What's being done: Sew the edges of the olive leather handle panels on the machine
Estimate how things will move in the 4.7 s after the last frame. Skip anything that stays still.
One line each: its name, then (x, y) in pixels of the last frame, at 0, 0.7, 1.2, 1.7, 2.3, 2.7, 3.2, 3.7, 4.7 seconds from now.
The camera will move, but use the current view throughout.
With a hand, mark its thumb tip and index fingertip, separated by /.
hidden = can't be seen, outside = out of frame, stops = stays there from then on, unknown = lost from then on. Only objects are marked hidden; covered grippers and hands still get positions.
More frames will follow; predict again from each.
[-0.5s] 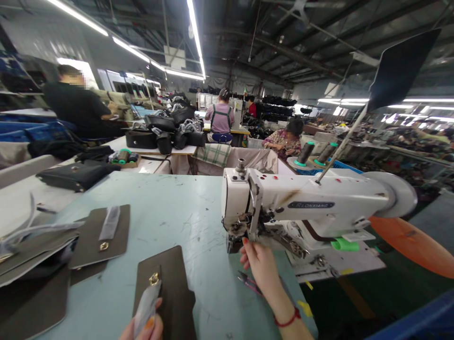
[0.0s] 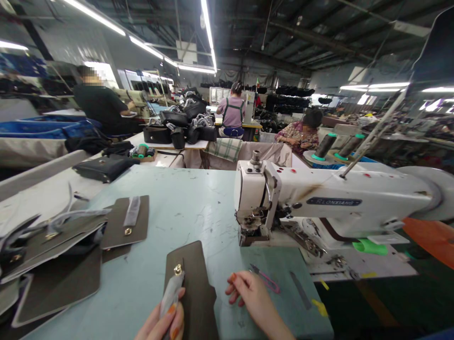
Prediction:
olive leather panel with wrapped handle: hidden (227, 303) (240, 297) (243, 296) (241, 301) (243, 307) (249, 305) (252, 305) (227, 302)
pink thread snips: (265, 278) (265, 278) (265, 278) (265, 278) (263, 282) (268, 281) (275, 280) (270, 279) (280, 279)
right hand: (233, 271)/(227, 284) (233, 301)/(225, 303) (242, 275)/(234, 284) (252, 271)/(248, 289) (266, 280)/(259, 285) (255, 305)/(247, 310) (257, 294)/(249, 301) (270, 278)/(266, 285) (236, 283)/(236, 275)

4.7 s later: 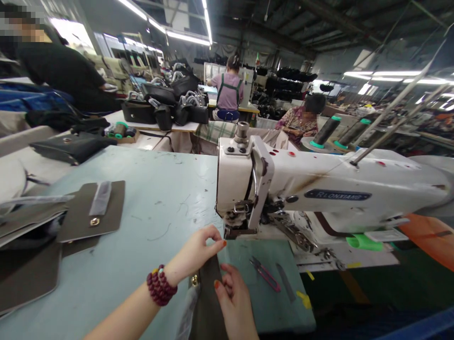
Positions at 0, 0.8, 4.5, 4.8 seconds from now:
olive leather panel with wrapped handle: (204, 302) (208, 274) (215, 282) (214, 277)
left hand: (224, 241)/(220, 247) (218, 229)/(221, 224) (222, 224)/(227, 217) (220, 224)/(225, 222)
right hand: (217, 280)/(219, 269) (225, 245)/(226, 241) unknown

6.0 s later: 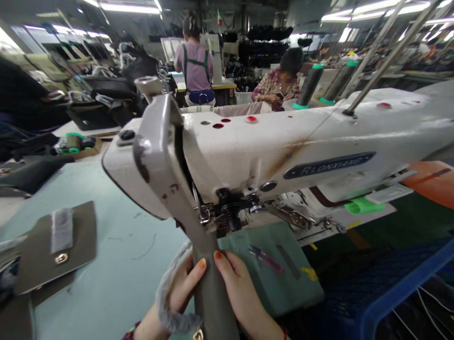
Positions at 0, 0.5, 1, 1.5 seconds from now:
olive leather panel with wrapped handle: (211, 288) (207, 290) (205, 284) (206, 280)
left hand: (204, 257)/(212, 245) (204, 254)/(213, 256) (203, 260)/(210, 245) (203, 232)/(212, 226)
right hand: (217, 251)/(213, 267) (218, 256)/(225, 277) (217, 254)/(221, 276) (216, 240)/(215, 259)

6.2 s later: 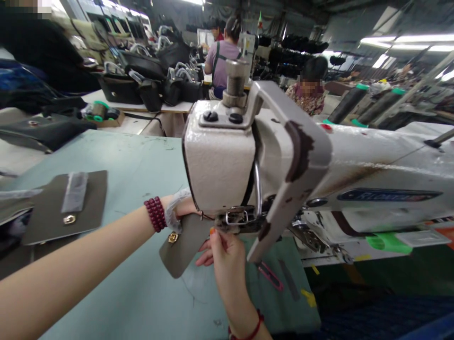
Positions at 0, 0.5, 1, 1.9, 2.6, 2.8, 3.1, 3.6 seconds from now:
olive leather panel with wrapped handle: hidden hidden (188, 239) (202, 247) (203, 242) stops
right hand: (211, 229)/(204, 245) (208, 231)/(202, 246) (216, 239)/(210, 244) (217, 239)/(217, 256) (220, 232)/(223, 252) stops

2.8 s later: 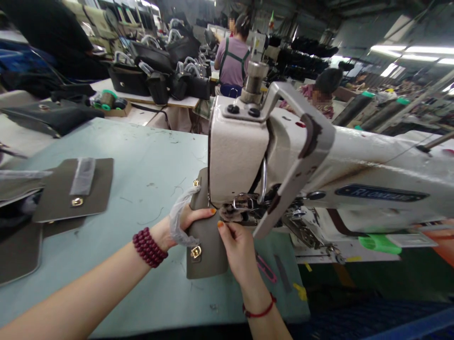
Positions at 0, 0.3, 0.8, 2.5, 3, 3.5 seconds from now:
right hand: (221, 223)/(220, 241) (221, 223)/(223, 240) (220, 223)/(221, 242) (239, 224)/(243, 240) (236, 225)/(235, 239) (231, 228)/(227, 240)

